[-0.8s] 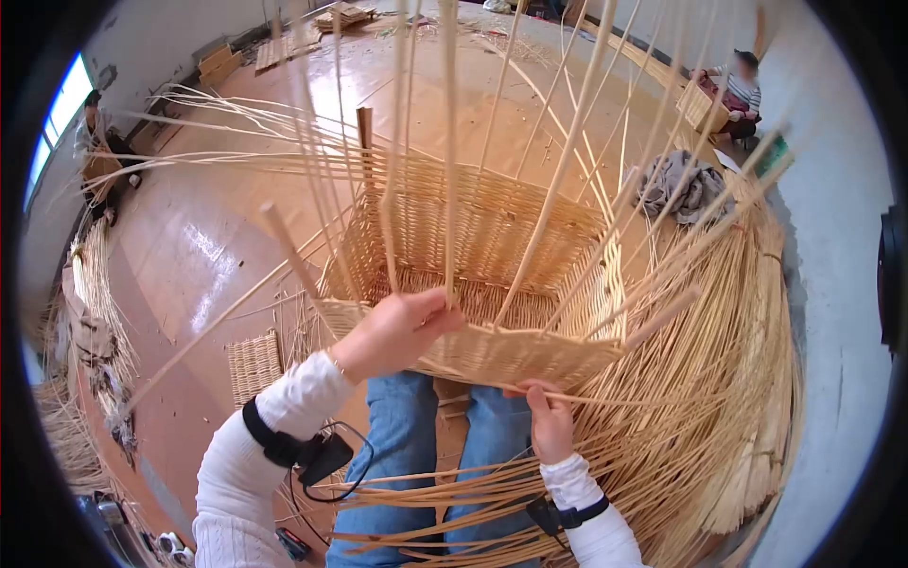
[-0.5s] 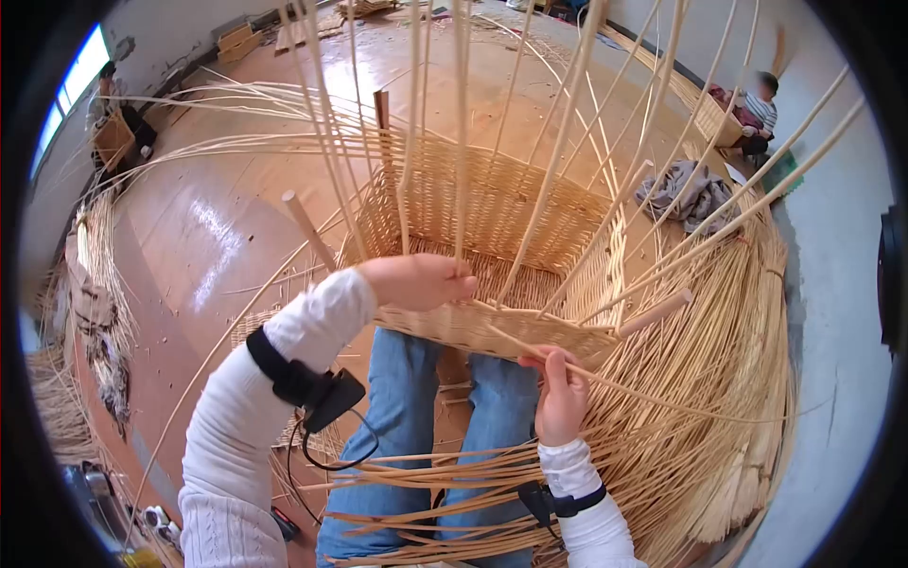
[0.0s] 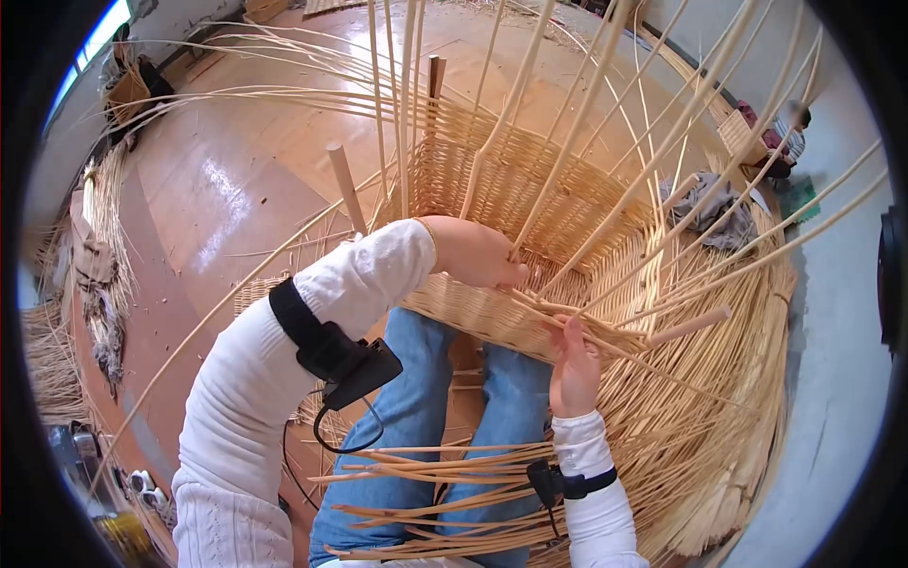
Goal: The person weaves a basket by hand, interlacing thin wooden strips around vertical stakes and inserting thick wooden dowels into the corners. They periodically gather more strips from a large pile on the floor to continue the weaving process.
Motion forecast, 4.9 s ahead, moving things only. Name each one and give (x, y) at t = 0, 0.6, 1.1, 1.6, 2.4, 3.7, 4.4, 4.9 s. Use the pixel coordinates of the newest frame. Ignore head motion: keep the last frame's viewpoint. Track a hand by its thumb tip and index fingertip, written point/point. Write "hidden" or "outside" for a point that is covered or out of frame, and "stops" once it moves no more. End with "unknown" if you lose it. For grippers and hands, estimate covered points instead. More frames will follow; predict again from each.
rectangular wicker basket with upright stakes: (511, 241) (512, 240) (508, 247) (529, 252) (509, 241) (542, 263) (523, 258) (544, 270)
long thin wicker weaving strip: (624, 356) (625, 358) (633, 357) (630, 359) (664, 139) (659, 449) (733, 234) (726, 405)
left hand: (526, 275)/(499, 288) (513, 252)/(502, 251) (513, 302)/(500, 287) (521, 309)/(508, 285) (518, 276)/(491, 284) (595, 303)/(577, 303) (606, 311)/(574, 308) (607, 314)/(578, 314)
right hand: (579, 323)/(561, 316) (581, 320)/(567, 315) (644, 360)/(650, 352) (629, 356)/(639, 352) (614, 135)/(687, 95) (629, 392)/(622, 387) (684, 262)/(732, 217) (718, 387)/(730, 375)

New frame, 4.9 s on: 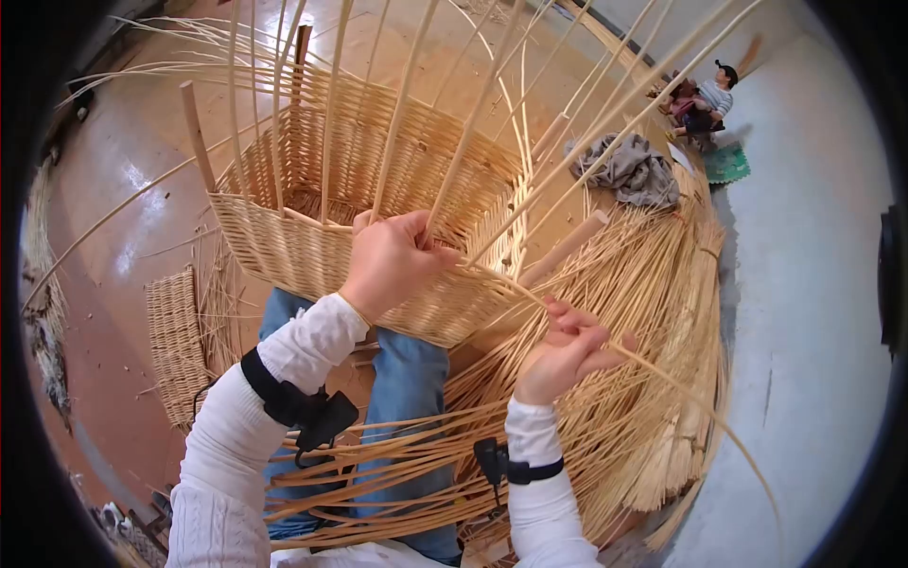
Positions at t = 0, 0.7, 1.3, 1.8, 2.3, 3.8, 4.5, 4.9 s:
rectangular wicker basket with upright stakes: (372, 210) (432, 252) (438, 220) (432, 206) (375, 192) (219, 288) (237, 294) (232, 282)
long thin wicker weaving strip: (624, 352) (643, 377) (634, 364) (594, 312) (521, 261) (432, 252) (493, 258) (205, 2)
left hand: (455, 253)/(417, 255) (559, 152)/(496, 136) (556, 264)/(507, 273) (511, 299)/(510, 275) (466, 280)/(457, 254) (193, 310)/(183, 325) (236, 277)/(225, 267) (246, 263)/(235, 281)
right hand: (610, 330)/(628, 317) (615, 357)/(640, 335) (559, 306)/(537, 291) (554, 291)/(530, 294) (489, 233)/(471, 254) (404, 255)/(422, 217) (358, 263)/(386, 232) (214, 85)/outside

